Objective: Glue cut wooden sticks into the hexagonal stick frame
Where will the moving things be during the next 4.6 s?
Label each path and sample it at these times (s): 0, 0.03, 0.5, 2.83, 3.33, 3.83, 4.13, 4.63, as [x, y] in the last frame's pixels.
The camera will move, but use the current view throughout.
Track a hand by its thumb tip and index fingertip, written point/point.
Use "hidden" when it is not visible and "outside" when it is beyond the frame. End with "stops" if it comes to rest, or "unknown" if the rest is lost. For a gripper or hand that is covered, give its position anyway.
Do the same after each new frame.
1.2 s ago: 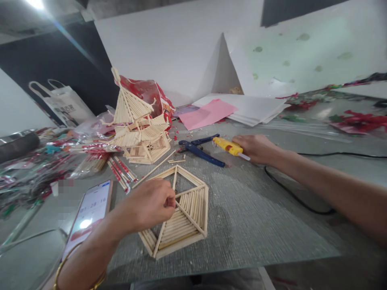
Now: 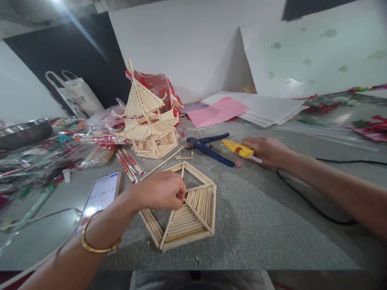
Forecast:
left hand: [178, 202]/[180, 206] [178, 202]/[180, 206] [178, 203]/[181, 207] [178, 202]/[179, 210] [178, 203]/[178, 208] [178, 202]/[176, 209] [176, 182]/[175, 192] [149, 134]/[151, 143]
right hand: [244, 155]/[246, 154] [244, 155]/[246, 154] [244, 154]/[247, 153] [254, 146]/[246, 139] [212, 247]/[211, 233] [209, 239]/[209, 233] [214, 231]/[212, 217] [209, 137]/[209, 139]

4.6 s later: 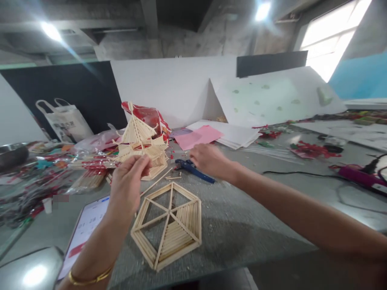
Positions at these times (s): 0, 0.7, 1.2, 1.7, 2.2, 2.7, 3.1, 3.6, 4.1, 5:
thin wooden stick offcut: [174, 178] [174, 166] [182, 179] stops
left hand: [149, 159]/[150, 165] [132, 162]/[132, 165] [134, 163]/[135, 166] [139, 165]/[141, 168] [166, 213]/[166, 213] [165, 220]/[167, 221] [165, 219]/[165, 219] [166, 218]/[166, 219] [167, 221]/[166, 223] [164, 215]/[166, 217]
right hand: [192, 159]/[192, 161] [183, 168]/[184, 170] [169, 175]/[167, 172] [174, 211]/[173, 213] [176, 211]/[175, 214] [178, 209]/[177, 212] [177, 217]/[177, 221] [178, 217]/[178, 222] [177, 214]/[179, 220] [175, 216]/[176, 220]

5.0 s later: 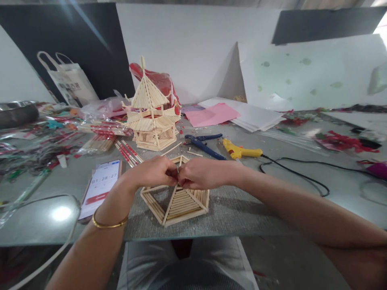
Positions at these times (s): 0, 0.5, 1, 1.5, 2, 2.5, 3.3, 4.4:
short cut wooden stick: hidden hidden [180, 164] [182, 159] [180, 163] [181, 179] [182, 185] [184, 166]
left hand: [175, 184]/[176, 185] [177, 189]/[178, 188] [178, 175]/[178, 176] [182, 163]/[180, 163] [181, 169]/[177, 173] [180, 181]/[177, 185] [179, 187]/[179, 191] [184, 164]/[180, 166]
right hand: [185, 185]/[186, 189] [184, 186]/[188, 188] [188, 164]/[186, 169] [187, 162]/[186, 165] [184, 170]/[186, 171] [188, 152]/[190, 156] [184, 163]/[187, 165] [209, 152]/[209, 148]

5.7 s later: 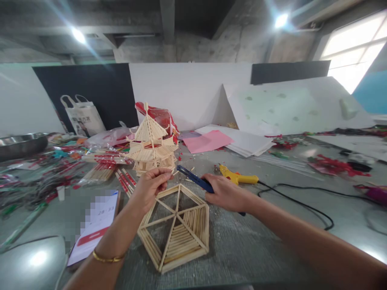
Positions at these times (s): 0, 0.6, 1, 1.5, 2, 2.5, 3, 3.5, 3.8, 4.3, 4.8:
blue-handled cutting pliers: [198, 181] [197, 181] [197, 180] [197, 181] [197, 180] [198, 180] [199, 180] [203, 171] [205, 171] [199, 167] [199, 169]
short cut wooden stick: [172, 172] [174, 172] [174, 174] [174, 174] [174, 175] [174, 175] [176, 174] [173, 172] [178, 173] [184, 204] [184, 214]
left hand: [172, 175]/[171, 173] [175, 177]/[173, 175] [177, 177]/[174, 177] [176, 178]/[171, 177] [175, 178]/[171, 178] [175, 178]/[171, 177] [173, 177]/[172, 178] [172, 174]/[169, 174] [179, 176]/[175, 171] [189, 198]/[185, 200] [182, 212]/[185, 216]
right hand: [208, 193]/[203, 187] [207, 196]/[203, 188] [207, 196]/[202, 187] [206, 197]/[202, 187] [205, 197]/[202, 189] [205, 197]/[202, 190] [201, 194]/[202, 193] [200, 185]/[202, 187] [200, 179]/[203, 182] [192, 174]/[195, 168] [184, 173]/[193, 169]

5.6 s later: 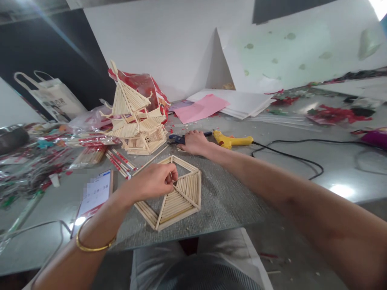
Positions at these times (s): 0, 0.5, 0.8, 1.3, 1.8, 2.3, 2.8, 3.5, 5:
yellow hot glue gun: [227, 141] [227, 141] [227, 141] [227, 141] [227, 141] [227, 141] [225, 139] [222, 139] [218, 136]
short cut wooden stick: [174, 185] [174, 185] [173, 185] [169, 143] [169, 143] [168, 141] [177, 144] [177, 144] [172, 185]
left hand: [171, 186]/[175, 184] [169, 185]/[174, 185] [170, 184]/[170, 183] [171, 147]/[160, 146] [171, 146]/[169, 145] [169, 141]/[161, 139] [180, 146]/[173, 143] [175, 148]/[174, 147] [166, 188]/[168, 192]
right hand: [177, 146]/[186, 139] [177, 146]/[186, 139] [176, 147]/[186, 139] [168, 132]/[171, 142] [171, 145]/[171, 146] [213, 133]/[208, 133] [234, 144]/[229, 140] [223, 138]/[220, 138] [222, 142]/[223, 139]

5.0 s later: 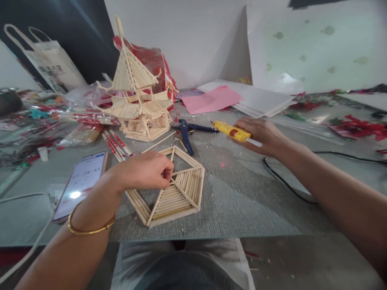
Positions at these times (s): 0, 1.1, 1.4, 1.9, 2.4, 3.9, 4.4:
yellow hot glue gun: [232, 131] [231, 135] [230, 136] [238, 130] [241, 129] [237, 131] [247, 119]
left hand: [164, 181]/[166, 186] [167, 182]/[166, 186] [168, 182]/[166, 186] [169, 180]/[168, 184] [168, 181]/[168, 187] [165, 182]/[165, 188] [171, 166]/[169, 168]
right hand: [235, 139]/[236, 136] [234, 140]/[238, 138] [233, 140]/[237, 138] [237, 138]/[238, 135] [237, 139]/[239, 135] [237, 140]/[235, 138] [240, 134]/[241, 129]

